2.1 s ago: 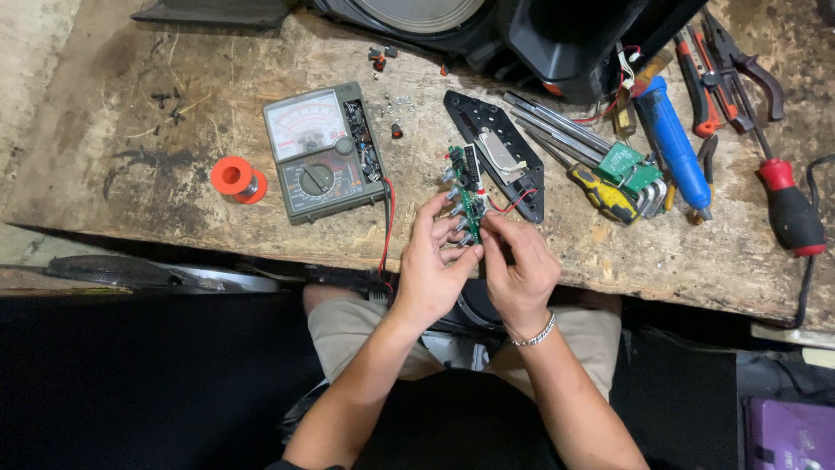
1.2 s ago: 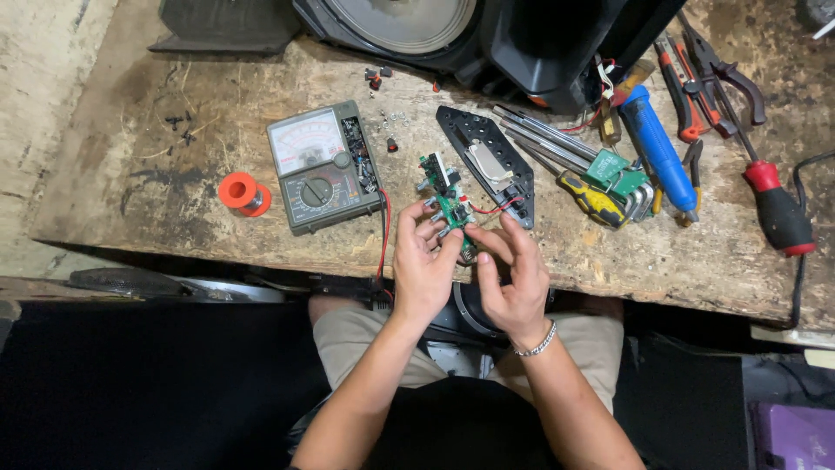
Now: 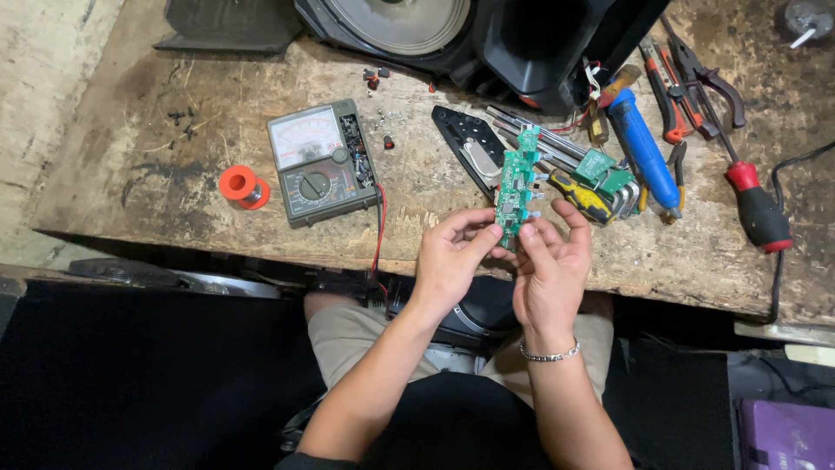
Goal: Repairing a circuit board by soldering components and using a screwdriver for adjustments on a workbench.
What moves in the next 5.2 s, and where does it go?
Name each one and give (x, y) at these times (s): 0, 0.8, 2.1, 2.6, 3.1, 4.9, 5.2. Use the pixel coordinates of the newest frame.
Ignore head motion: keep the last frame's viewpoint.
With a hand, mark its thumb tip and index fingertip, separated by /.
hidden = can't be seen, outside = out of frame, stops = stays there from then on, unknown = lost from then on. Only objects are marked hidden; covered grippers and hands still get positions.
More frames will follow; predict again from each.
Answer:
green circuit board: (517, 187) (467, 191) (474, 196) (463, 166) stops
orange solder wire spool: (244, 187) (244, 187) hidden (520, 226) (518, 224) (512, 231) (512, 231)
left hand: (501, 231)/(498, 213) (473, 204)/(477, 221) (483, 198)/(479, 219) (475, 173)/(475, 195) (478, 173)/(476, 193) (472, 170)/(475, 185) (474, 175)/(471, 191)
right hand: (526, 227)/(559, 204) (506, 203)/(532, 178) (228, 196)/(206, 178) (518, 239)/(515, 201) (500, 205)/(506, 206) (802, 261)/(774, 261) (646, 278)/(643, 254)

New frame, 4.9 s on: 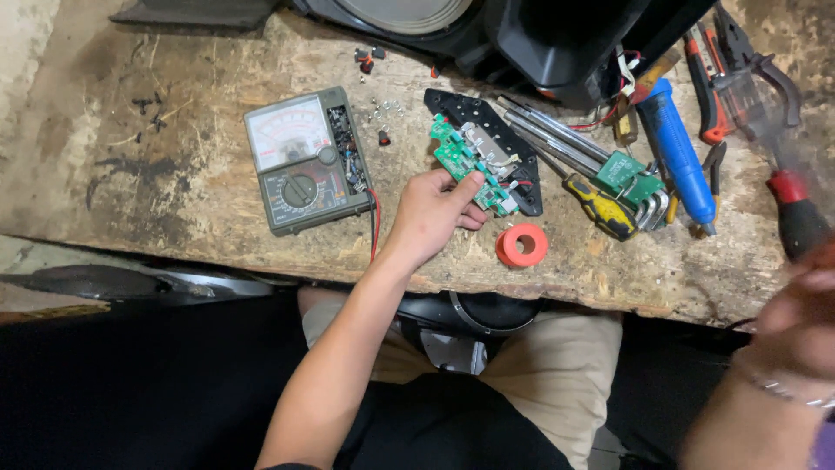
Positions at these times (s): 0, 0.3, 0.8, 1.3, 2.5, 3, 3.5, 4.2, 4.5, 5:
orange-handled soldering iron: hidden (659, 299) (648, 275) (606, 287) (543, 236) (541, 238) (537, 237) (656, 243) (637, 236) (631, 234)
left hand: (479, 175)/(481, 191) (480, 183)/(477, 199) stops
right hand: outside/(817, 286) (679, 322)/(675, 288) (663, 287)/(658, 257) (613, 296)/(612, 273) (506, 253)/(526, 225) (501, 260)/(526, 227) (493, 266)/(523, 229) (660, 242)/(655, 227) (636, 232)/(634, 220) (629, 230)/(626, 219)

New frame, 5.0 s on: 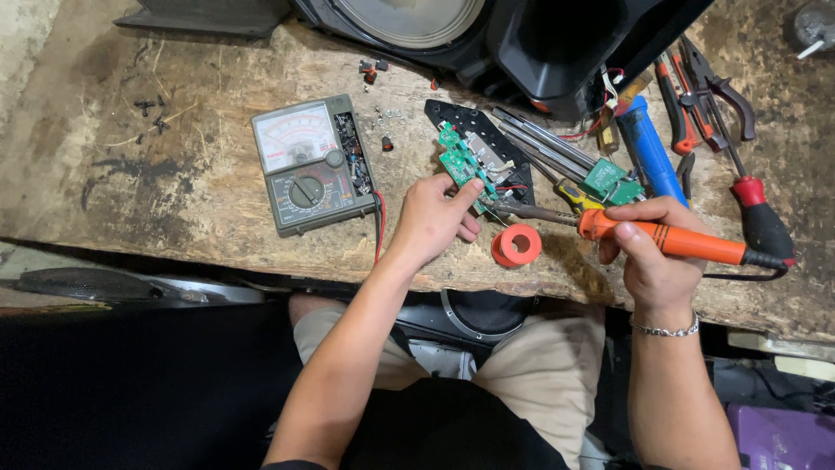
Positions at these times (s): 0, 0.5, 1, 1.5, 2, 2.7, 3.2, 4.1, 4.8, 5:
orange solder wire spool: (517, 245) (517, 245) (517, 245) (517, 245) (517, 245) (517, 245) (517, 245) (517, 245) (520, 245) (537, 249)
orange-handled soldering iron: (621, 230) (622, 231) (622, 231) (654, 247) (600, 271) (615, 263) (610, 259) (611, 259) (571, 233) (583, 233)
right hand: (620, 226)/(616, 217) (621, 226)/(617, 218) (621, 224)/(618, 217) (660, 250)/(651, 233) (592, 294)/(603, 265) (627, 264)/(616, 249) (621, 256)/(610, 244) (620, 257)/(610, 243) (509, 261)/(565, 224) (519, 256)/(574, 223)

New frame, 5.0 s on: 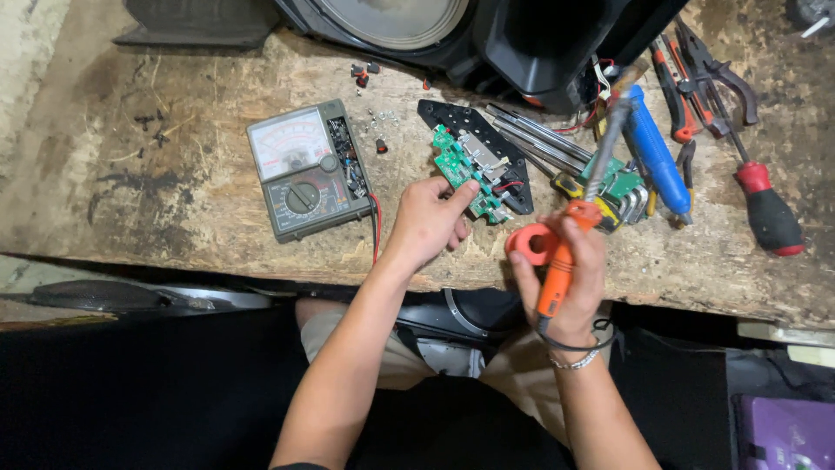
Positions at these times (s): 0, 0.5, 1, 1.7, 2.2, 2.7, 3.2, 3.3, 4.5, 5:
green circuit board: (468, 175) (476, 187) (473, 187) (480, 188) (487, 193) stops
orange solder wire spool: (532, 245) (571, 255) (572, 264) (546, 247) stops
orange-handled soldering iron: (575, 228) (630, 241) (634, 251) (622, 326) (578, 345) (582, 351) (577, 345) (576, 344) (579, 342) (613, 272)
left hand: (476, 187)/(470, 208) (483, 202)/(459, 229) (477, 201)/(458, 225) (489, 198)/(461, 235) (497, 202)/(467, 236) (493, 203)/(462, 235) (499, 206)/(468, 239) (499, 206)/(468, 238) (499, 207)/(468, 239) (495, 212)/(476, 237)
right hand: (513, 253)/(566, 218) (562, 261)/(630, 234) (569, 274)/(635, 244) (622, 362)/(632, 327) (589, 369)/(584, 341) (592, 377)/(585, 349) (586, 370)/(582, 340) (585, 369)/(580, 339) (589, 366)/(582, 336) (566, 294)/(604, 268)

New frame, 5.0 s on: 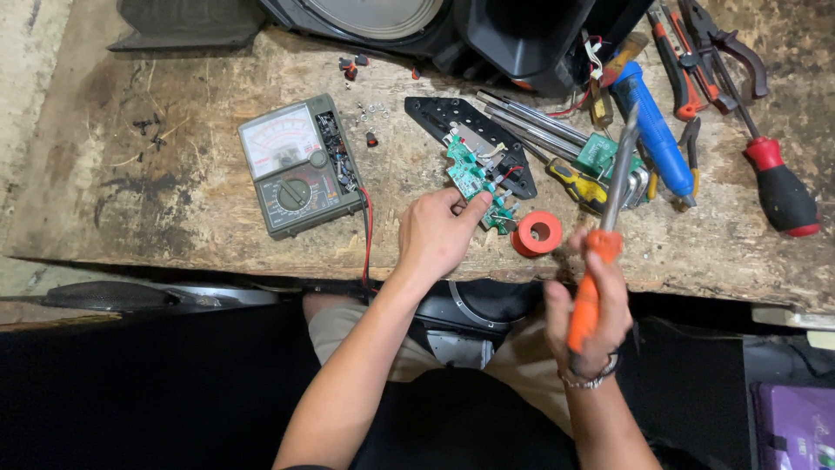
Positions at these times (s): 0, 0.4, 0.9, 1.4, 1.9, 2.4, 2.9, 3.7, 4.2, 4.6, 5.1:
orange solder wire spool: (536, 235) (548, 240) (560, 265) (524, 301) (506, 330) (440, 261) (454, 247) (457, 242) (461, 238) (456, 244) (462, 239)
orange-handled soldering iron: (600, 257) (597, 229) (624, 263) (590, 287) (569, 315) (619, 298) (588, 286) (581, 280) (582, 277) (600, 292) (582, 278)
left hand: (482, 201)/(465, 227) (481, 198)/(462, 226) (475, 203)/(445, 237) (516, 314)/(519, 274) (514, 329)/(522, 316) (461, 247)/(453, 253) (463, 228)/(462, 234) stops
right hand: (552, 281)/(590, 254) (528, 251)/(592, 224) (546, 280)/(626, 262) (529, 332)/(591, 292) (542, 323)/(565, 327) (626, 315)/(640, 295) (589, 295)/(600, 282) (580, 283)/(587, 271) (581, 278)/(590, 269) (610, 300)/(615, 286) (582, 282)/(590, 269)

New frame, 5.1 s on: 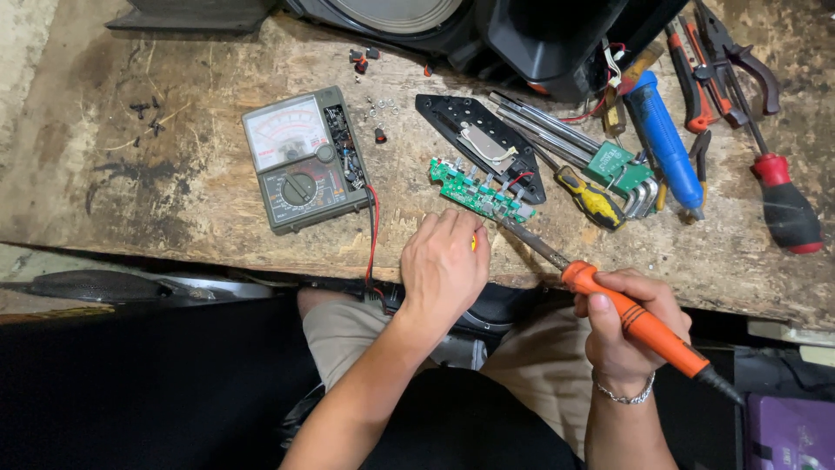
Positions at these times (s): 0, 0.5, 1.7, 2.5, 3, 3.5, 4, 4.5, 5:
orange solder wire spool: (472, 243) (476, 241) (477, 242) (478, 242) (421, 221) (421, 217) (494, 295) (520, 332) hidden
orange-handled soldering iron: (598, 290) (599, 289) (603, 292) (602, 293) (803, 326) (702, 303) (606, 281) (591, 308) (626, 306)
left hand: (479, 228)/(473, 235) (480, 226)/(477, 233) (482, 229)/(479, 231) (482, 228)/(479, 229) (437, 207)/(425, 195) (438, 210)/(419, 190) (517, 301)/(506, 280) (542, 338)/(537, 325) (479, 241)/(471, 245)
right hand: (598, 294)/(606, 281) (599, 291)/(606, 279) (604, 296)/(611, 283) (604, 298)/(611, 283) (818, 352)/(797, 310) (823, 261)/(822, 240) (574, 306)/(601, 292) (563, 321)/(588, 322) (633, 340)/(637, 307)

